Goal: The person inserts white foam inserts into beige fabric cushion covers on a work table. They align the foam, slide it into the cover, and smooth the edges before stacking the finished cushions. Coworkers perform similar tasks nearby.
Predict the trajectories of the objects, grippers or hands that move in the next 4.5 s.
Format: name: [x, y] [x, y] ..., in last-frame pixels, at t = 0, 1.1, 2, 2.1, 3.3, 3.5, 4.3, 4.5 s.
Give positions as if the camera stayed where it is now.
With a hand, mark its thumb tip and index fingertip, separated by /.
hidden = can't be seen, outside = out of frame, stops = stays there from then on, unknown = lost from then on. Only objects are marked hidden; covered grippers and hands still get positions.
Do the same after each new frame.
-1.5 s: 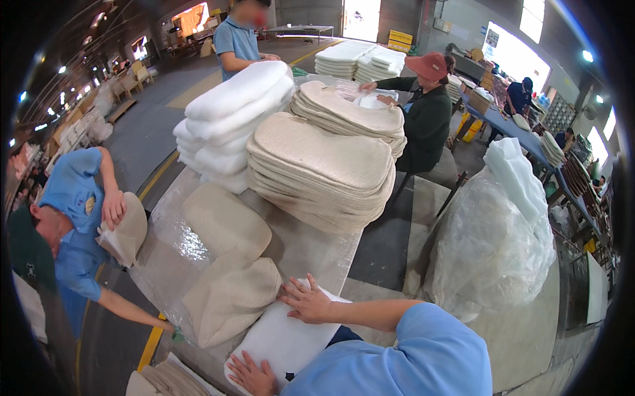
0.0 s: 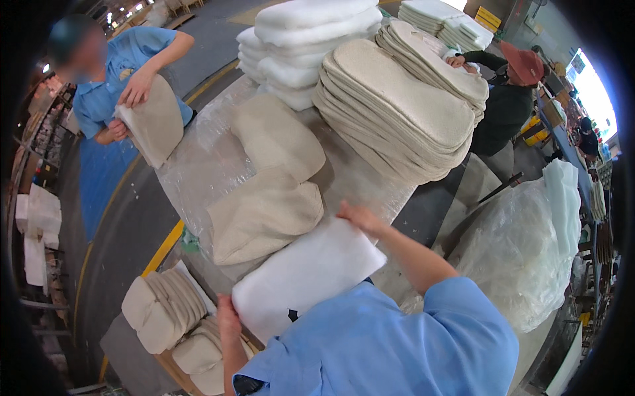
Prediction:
left hand: [217, 287]/[230, 288] [234, 317]/[251, 306] [224, 295]/[237, 289] [220, 297]/[233, 293] [217, 301]/[231, 291] [217, 316]/[228, 305] [317, 294]/[298, 276] [320, 297]/[303, 282]
right hand: [343, 200]/[342, 214] [380, 242]/[364, 249] [335, 221]/[341, 212] [337, 217]/[341, 210] [361, 207]/[359, 213] [389, 207]/[367, 215] [371, 229]/[368, 217] [325, 281]/[322, 260]

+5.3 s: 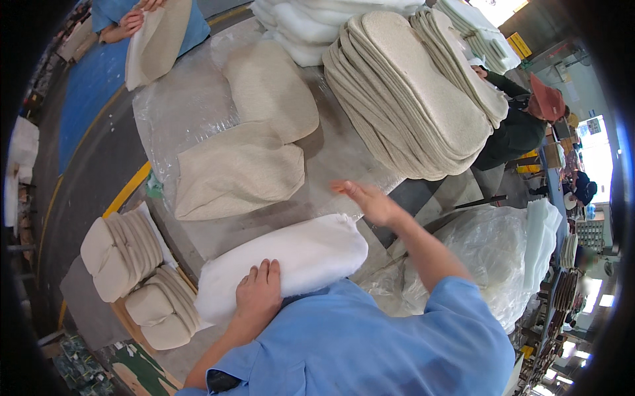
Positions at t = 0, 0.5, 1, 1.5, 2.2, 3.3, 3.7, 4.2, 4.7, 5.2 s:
right hand: [339, 194]/[331, 193] [320, 205]/[321, 206] [331, 209]/[332, 211] [335, 217]/[340, 218] [341, 219]/[349, 225] [329, 217]/[336, 218] [324, 204]/[329, 209] [340, 214]/[348, 217] [311, 246]/[324, 243] [336, 212]/[343, 215]

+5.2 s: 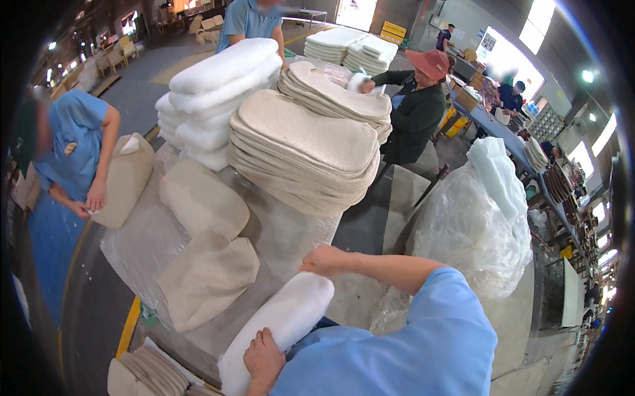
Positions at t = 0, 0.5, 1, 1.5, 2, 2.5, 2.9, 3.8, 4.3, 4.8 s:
white foam insert: [276, 325] [269, 337] [261, 329] [255, 327] [258, 327] [258, 337] [257, 341] [261, 333] [259, 336] [265, 337]
left hand: [280, 352]/[265, 331] [279, 348]/[266, 330] [266, 342]/[257, 327] [262, 334]/[254, 320] [269, 336]/[259, 320] outside [209, 351]/[216, 345] [229, 361]/[215, 351] [218, 361]/[208, 353] [218, 347]/[218, 345]
right hand: [294, 272]/[303, 272] [210, 310]/[224, 315] [276, 218]/[284, 218] [278, 276]/[285, 279] [253, 290]/[258, 291] [252, 306]/[254, 305] [231, 340]/[231, 338] [223, 337]/[228, 333] [228, 335]/[234, 330] [233, 331]/[240, 326]

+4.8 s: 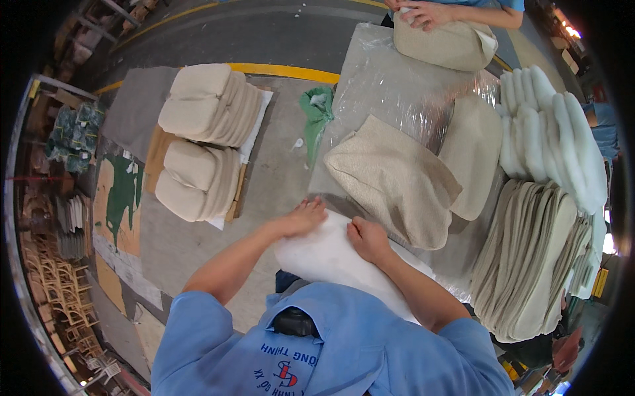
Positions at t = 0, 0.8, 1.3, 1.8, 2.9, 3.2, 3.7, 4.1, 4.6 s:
white foam insert: [349, 263] [350, 261] [349, 259] [352, 260] [354, 267] [374, 261] [389, 245] [392, 244] [388, 230]
left hand: [322, 211]/[319, 201] [305, 232]/[291, 211] [298, 270]/[288, 219] [295, 262]/[306, 224] [300, 271]/[311, 235] [314, 254]/[335, 234] [333, 240]/[344, 214] [333, 238]/[345, 213] [340, 224]/[348, 202]
right hand: [349, 226]/[355, 232] [347, 226]/[353, 232] [330, 216]/[337, 217] [334, 224]/[342, 226] [357, 217]/[352, 217] [449, 249]/[447, 256] [432, 285]/[422, 280] [471, 255]/[463, 248] [358, 288]/[355, 281]

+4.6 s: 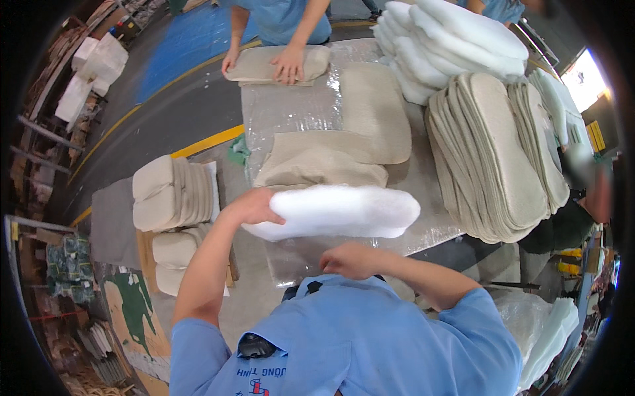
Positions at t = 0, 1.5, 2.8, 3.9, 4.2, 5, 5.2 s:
white foam insert: [332, 212] [315, 255] stops
beige fabric cushion cover: [319, 161] [321, 169] [326, 179] [316, 158] [293, 166] [337, 138] [328, 126]
left hand: [282, 225]/[282, 207] [234, 175]/[237, 169] [221, 185]/[222, 180] [275, 132]/[286, 120] [272, 175]/[285, 158] [220, 113]/[284, 102] [216, 96]/[285, 87]
right hand: [327, 269]/[323, 266] [276, 196]/[280, 166] [343, 187]/[348, 181] [348, 161]/[382, 121] [315, 136]/[315, 129] [376, 101]/[371, 102] [375, 98]/[370, 97]

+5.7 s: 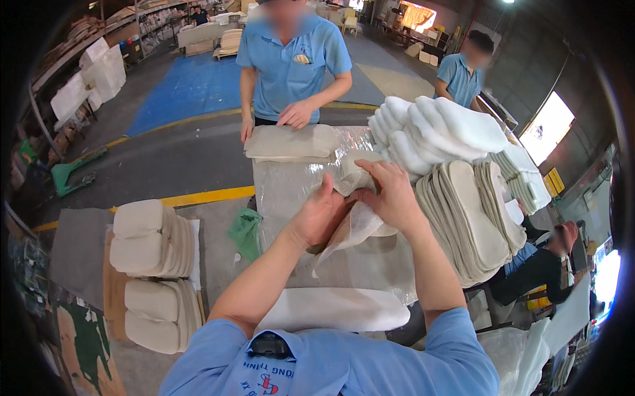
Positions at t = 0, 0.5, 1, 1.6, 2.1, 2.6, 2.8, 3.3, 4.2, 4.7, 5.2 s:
beige fabric cushion cover: [353, 208] [336, 217] [300, 207] [295, 220] [306, 246] [316, 253] [309, 250] [315, 259] [367, 262] [358, 304] [358, 309]
left hand: [325, 171]/[369, 177] [318, 207]/[340, 205] [244, 158]/[267, 147] [308, 209]/[326, 193] [309, 244]/[315, 219] [303, 246]/[319, 234] [284, 264]/[296, 254] [296, 286]/[296, 267] [297, 287]/[316, 268] [313, 299]/[321, 291] [288, 307]/[293, 303]
right hand: [363, 191]/[363, 167] [407, 183]/[406, 173] [404, 232]/[400, 222] [371, 235]/[372, 211] [359, 225]/[354, 218] [355, 240]/[347, 227] [357, 233]/[351, 226] [353, 238]/[347, 233] [451, 253]/[446, 251] [285, 268]/[275, 281] [306, 317]/[310, 318]

